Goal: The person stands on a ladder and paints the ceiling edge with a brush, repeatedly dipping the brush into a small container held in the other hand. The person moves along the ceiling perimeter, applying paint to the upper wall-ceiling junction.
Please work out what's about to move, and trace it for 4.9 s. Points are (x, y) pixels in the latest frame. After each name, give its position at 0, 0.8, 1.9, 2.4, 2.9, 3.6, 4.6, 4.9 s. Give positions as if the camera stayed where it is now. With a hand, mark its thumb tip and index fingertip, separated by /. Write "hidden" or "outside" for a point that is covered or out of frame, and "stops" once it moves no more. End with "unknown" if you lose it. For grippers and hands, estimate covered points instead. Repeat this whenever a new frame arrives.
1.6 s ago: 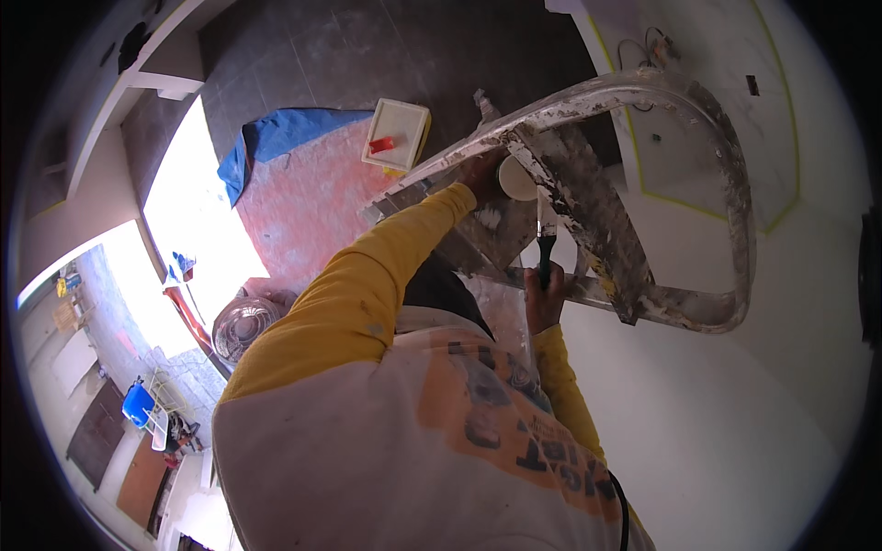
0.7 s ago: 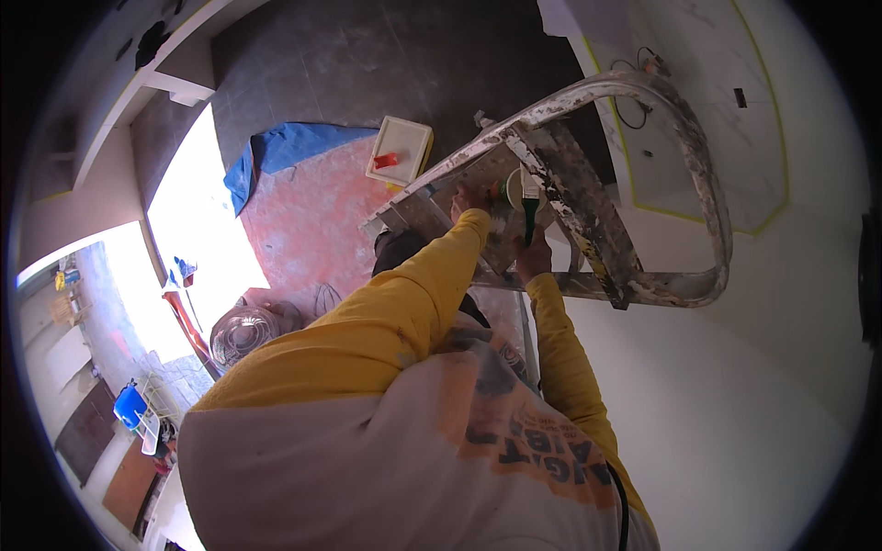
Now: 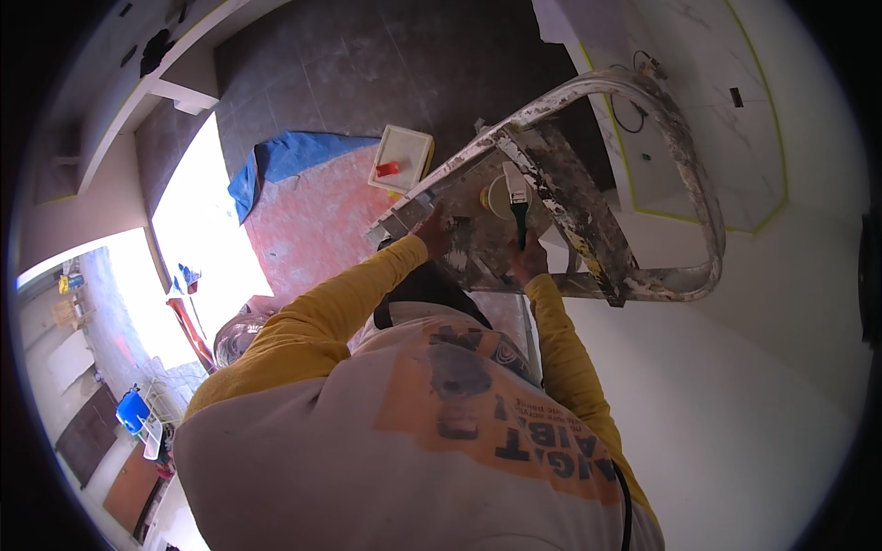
green-handled paintbrush: (518, 204) hidden (578, 253) (578, 253) hidden hidden hidden hidden
dark wide metal putty scraper: (444, 220) (754, 340) (723, 296) (703, 268) (730, 274) hidden hidden hidden
plaster-covered metal putty scraper: hidden (747, 290) (704, 232) (685, 247) (674, 237) (664, 241) (659, 239) (669, 247)
left hand: (448, 235)/(442, 204) (716, 354)/(741, 343) (685, 236)/(688, 191) (668, 240)/(675, 194) (658, 230)/(659, 184) (647, 235)/(643, 188) (648, 244)/(646, 192) (654, 248)/(656, 197)
right hand: (508, 239)/(522, 233) (734, 378)/(751, 355) (742, 337)/(753, 312) (690, 291)/(701, 272) (704, 300)/(730, 286) unknown

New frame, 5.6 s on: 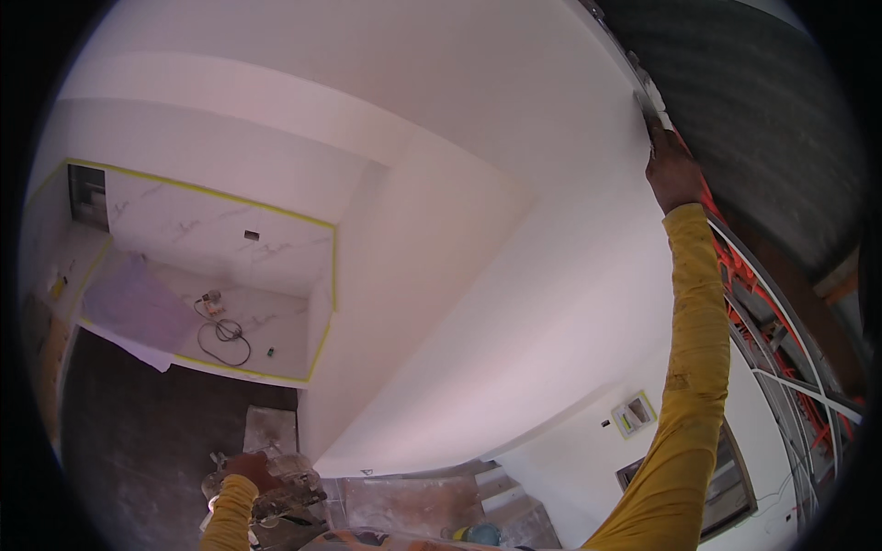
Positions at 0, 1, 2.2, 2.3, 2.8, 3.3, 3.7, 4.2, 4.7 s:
dark wide metal putty scraper: (648, 117) (641, 109) (650, 180) (628, 144) (622, 78) (614, 79) (610, 75) (602, 91) (601, 67)
left hand: (285, 487)/(262, 467) (281, 485)/(260, 466) (281, 484)/(260, 465) (280, 484)/(259, 466) (277, 480)/(259, 462) (279, 480)/(258, 459) (277, 479)/(257, 456) (276, 480)/(256, 457) (268, 478)/(250, 455)
right hand: (659, 147)/(655, 117) (650, 146)/(649, 112) (673, 179)/(669, 160) (663, 160)/(652, 138) (649, 86)/(635, 75) (626, 86)/(624, 74) (599, 76)/(623, 85) (634, 112)/(626, 94) (635, 91)/(622, 77)

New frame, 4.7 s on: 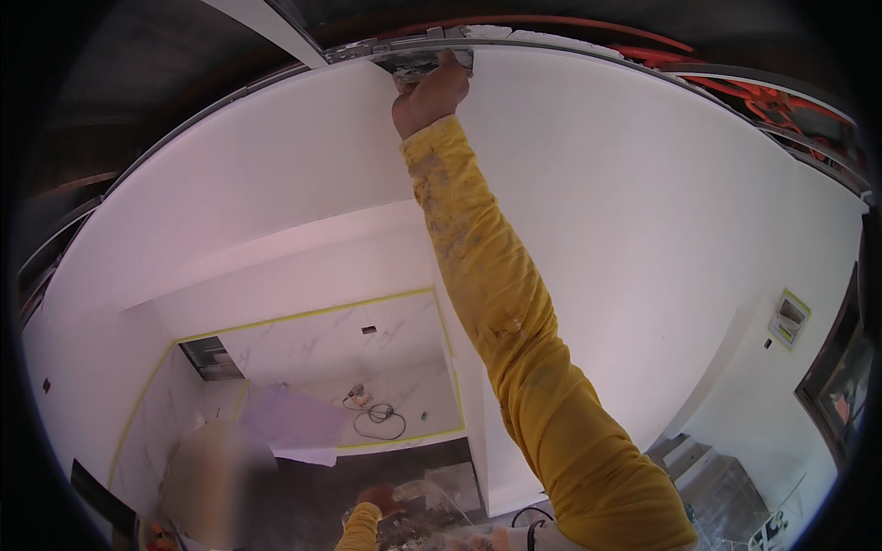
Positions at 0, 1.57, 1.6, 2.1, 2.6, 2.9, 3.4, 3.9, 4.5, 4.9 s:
dark wide metal putty scraper: (420, 66) (286, 139) (278, 133) (251, 110) (198, 159) (192, 141) (167, 174) (147, 194) (138, 202) (133, 190)
right hand: (453, 55)/(449, 50) (304, 123)/(304, 117) (287, 123)/(290, 118) (239, 103)/(250, 98) (192, 153)/(203, 148) (179, 138)/(194, 135) (155, 174)/(169, 169) (138, 188)/(150, 182) (131, 201)/(138, 195) (120, 194)/(127, 192)

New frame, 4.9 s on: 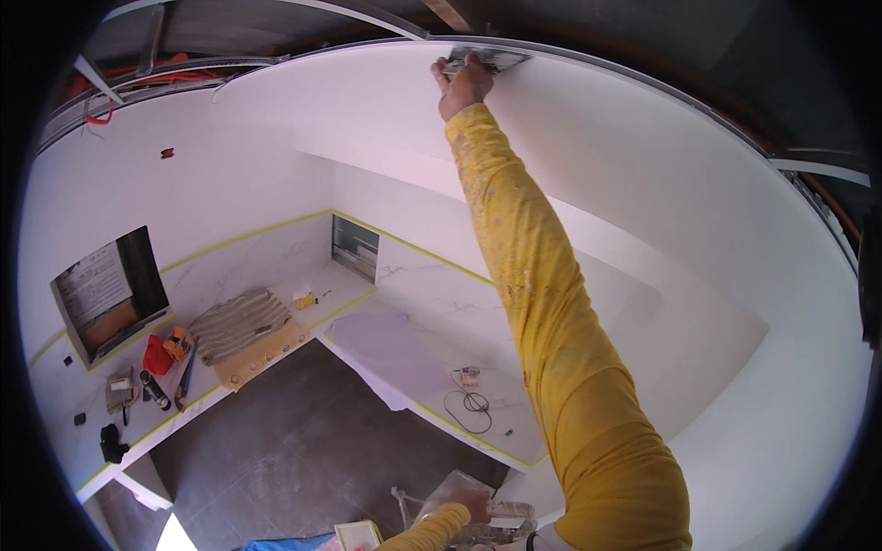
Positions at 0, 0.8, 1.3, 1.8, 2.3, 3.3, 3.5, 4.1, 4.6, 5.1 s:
dark wide metal putty scraper: (484, 61) (665, 116) (671, 122) (665, 132) (654, 108) (734, 159) (745, 168) (802, 225) (509, 471) (474, 470)
plaster-covered metal putty scraper: (507, 511) (505, 511) (506, 511) (506, 510) (504, 508) (502, 513) (500, 513) (506, 509) (513, 502) (469, 478)
left hand: (485, 517)/(482, 503) (484, 516)/(478, 500) (485, 517)/(478, 500) (483, 516)/(476, 500) (483, 516)/(476, 501) (480, 518)/(475, 501) (483, 517)/(474, 499) (481, 517)/(477, 498) (517, 507)/(514, 475) (480, 480)/(468, 482)
right hand: (470, 52)/(468, 56) (663, 108)/(667, 105) (677, 122)/(672, 117) (665, 129)/(665, 121) (654, 99)/(652, 97) (730, 149)/(730, 137) (750, 166)/(744, 160) (817, 245)/(807, 221) (530, 464)/(518, 461) outside

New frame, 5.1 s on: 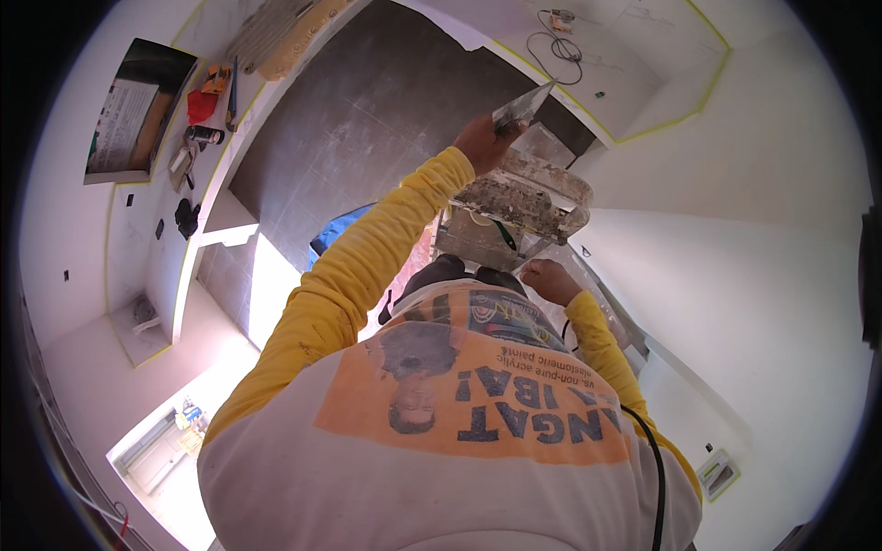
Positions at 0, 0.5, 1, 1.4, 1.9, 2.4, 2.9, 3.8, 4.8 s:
green paper paint cup: (482, 218) (482, 218) hidden hidden hidden (474, 255) (463, 219) (557, 149) (559, 142)
green-handled paintbrush: (503, 231) (503, 231) (503, 231) (500, 235) (497, 240) (493, 244) (611, 168) (598, 156) (599, 170)
dark wide metal putty scraper: (522, 109) (469, 279) hidden hidden hidden hidden hidden hidden hidden
plaster-covered metal putty scraper: (513, 120) (462, 284) hidden hidden hidden hidden hidden hidden hidden
left hand: (525, 125)/(514, 127) (467, 274)/(456, 271) (450, 259)/(446, 238) (468, 243)/(473, 223) (474, 251)/(477, 233) (468, 258)/(471, 238) (477, 240)/(481, 195) (553, 181)/(540, 123) (550, 184)/(543, 125)
right hand: (523, 274)/(525, 276) (492, 275)/(489, 275) (494, 282)/(499, 282) (524, 260)/(520, 262) (517, 258)/(520, 245) (521, 289)/(525, 280) (622, 255)/(624, 232) (625, 154)/(622, 150) (624, 163)/(623, 164)

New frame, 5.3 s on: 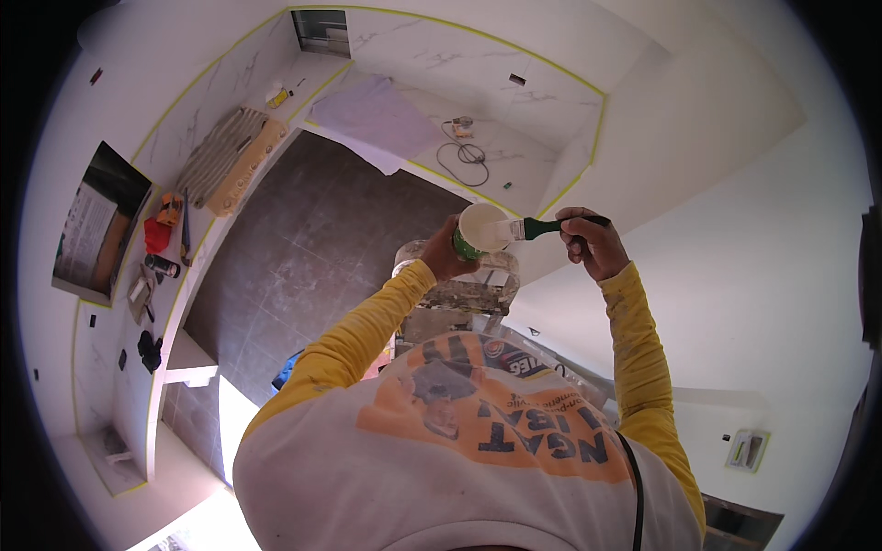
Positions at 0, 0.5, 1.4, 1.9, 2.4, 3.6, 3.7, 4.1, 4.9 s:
green paper paint cup: (481, 231) (505, 213) (480, 214) (475, 212) (478, 214) (470, 208) (469, 209) hidden hidden
green-handled paintbrush: (535, 227) (554, 219) hidden hidden hidden hidden hidden hidden hidden
left hand: (479, 262)/(469, 219) (514, 251)/(492, 201) (491, 244)/(473, 208) (486, 243)/(469, 202) (490, 244)/(474, 206) (480, 238)/(465, 204) (479, 239)/(464, 204) unknown
right hand: (570, 226)/(562, 217) (577, 238)/(560, 239) unknown

